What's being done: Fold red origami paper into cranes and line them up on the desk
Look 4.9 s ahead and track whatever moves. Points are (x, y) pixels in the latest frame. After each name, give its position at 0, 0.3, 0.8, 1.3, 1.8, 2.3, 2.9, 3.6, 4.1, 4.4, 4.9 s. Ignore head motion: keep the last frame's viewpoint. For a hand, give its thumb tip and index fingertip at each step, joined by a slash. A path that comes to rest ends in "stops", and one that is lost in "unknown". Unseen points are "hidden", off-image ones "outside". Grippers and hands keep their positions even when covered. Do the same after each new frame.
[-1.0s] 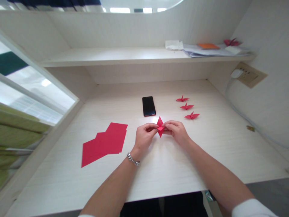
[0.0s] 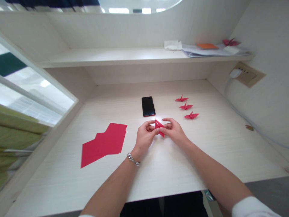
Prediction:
partly folded red origami paper: (160, 127) (159, 129) (159, 126) (159, 127) (160, 128) (161, 132) stops
left hand: (161, 129)/(156, 122) (159, 126)/(158, 127) (154, 122)/(157, 124) (160, 128)/(159, 124) (161, 129)/(159, 125) (162, 130)/(161, 129) (161, 132)/(160, 130) (160, 131)/(160, 129) (161, 129)/(159, 127) stops
right hand: (160, 129)/(163, 122) (160, 133)/(161, 124) (164, 125)/(166, 121) (162, 128)/(161, 124) (162, 128)/(161, 126) (162, 131)/(161, 128) (163, 132)/(161, 129) (162, 128)/(161, 128) (162, 129)/(161, 129) (162, 129)/(162, 129) (161, 130)/(163, 127)

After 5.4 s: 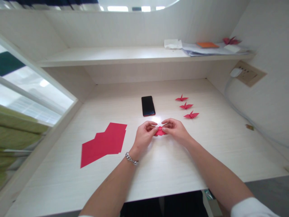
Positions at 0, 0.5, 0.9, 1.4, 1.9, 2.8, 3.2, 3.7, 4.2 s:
partly folded red origami paper: (160, 131) (162, 132) (161, 133) (161, 132) (162, 132) (162, 125) (161, 129) (161, 131) (161, 133)
left hand: (160, 128)/(157, 125) (161, 131)/(157, 126) (161, 131)/(157, 127) (161, 130)/(157, 126) (161, 130)/(157, 126) (162, 128)/(163, 125) (159, 127)/(159, 124) (161, 129)/(160, 127) (160, 131)/(159, 129)
right hand: (162, 129)/(162, 124) (162, 129)/(167, 127) (161, 130)/(164, 127) (161, 129)/(166, 125) (163, 128)/(164, 125) (163, 122)/(159, 125) (161, 127)/(160, 127) (161, 129)/(160, 128) (161, 131)/(161, 129)

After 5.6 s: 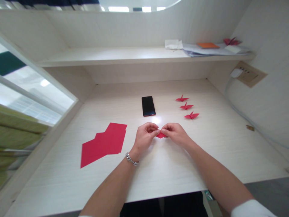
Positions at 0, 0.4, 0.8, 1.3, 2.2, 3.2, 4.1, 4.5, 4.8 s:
partly folded red origami paper: (161, 135) (161, 132) (161, 133) (160, 134) (161, 130) (160, 127) (161, 131) (162, 133) (163, 133)
right hand: (162, 131)/(161, 133) (164, 128)/(163, 131) (164, 129)/(164, 132) (162, 131)/(162, 134) (162, 127)/(162, 129) (162, 128)/(161, 124) (162, 131)/(161, 130) stops

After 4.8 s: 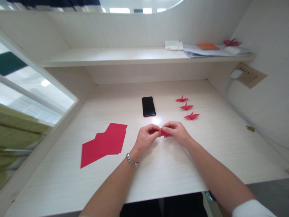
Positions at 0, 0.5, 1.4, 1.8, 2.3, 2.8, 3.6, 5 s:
partly folded red origami paper: (163, 133) (162, 133) (161, 132) (162, 131) (158, 123) (162, 127) (161, 133) (162, 133)
left hand: (162, 132)/(162, 131) (160, 132)/(161, 130) (161, 131)/(157, 127) (160, 130)/(159, 125) (161, 129)/(160, 124) (158, 128)/(157, 122) (160, 132)/(161, 130) (161, 131)/(160, 128)
right hand: (162, 129)/(162, 129) (162, 130)/(162, 129) (162, 130)/(164, 127) (164, 128)/(165, 124) (161, 127)/(158, 123) (163, 124)/(163, 125) (162, 132)/(161, 130) (162, 131)/(161, 132)

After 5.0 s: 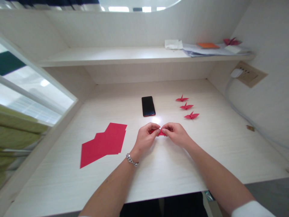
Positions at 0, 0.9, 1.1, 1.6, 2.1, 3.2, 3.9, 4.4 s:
partly folded red origami paper: (162, 133) (161, 134) (161, 133) (160, 129) (159, 123) (160, 124) (164, 121) (162, 124)
left hand: (161, 130)/(160, 128) (160, 131)/(156, 128) (159, 131)/(156, 127) (158, 128)/(157, 122) (161, 128)/(159, 127) (160, 129)/(161, 128) (164, 132)/(168, 128) (163, 130)/(163, 126)
right hand: (162, 131)/(161, 132) (163, 132)/(163, 134) (163, 132)/(162, 134) (163, 129)/(162, 131) (162, 125)/(161, 126) (163, 128)/(161, 127) (164, 124)/(164, 123) (163, 125)/(163, 126)

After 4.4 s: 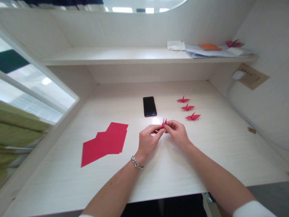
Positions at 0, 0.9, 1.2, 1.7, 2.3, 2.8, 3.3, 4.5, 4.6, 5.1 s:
partly folded red origami paper: (164, 124) (162, 129) (162, 130) (162, 131) (163, 134) (164, 136) (164, 137) (164, 140) stops
left hand: (165, 131)/(164, 127) (162, 129)/(161, 127) (162, 129)/(157, 124) (162, 129)/(158, 125) (165, 133)/(160, 125) (166, 135)/(162, 127) (166, 134)/(162, 126) (168, 136)/(164, 130) stops
right hand: (164, 126)/(164, 127) (163, 128)/(162, 127) (162, 128)/(162, 127) (162, 127)/(163, 127) (163, 127)/(164, 128) (164, 129)/(165, 129) (163, 133)/(163, 130) (164, 131)/(164, 133) stops

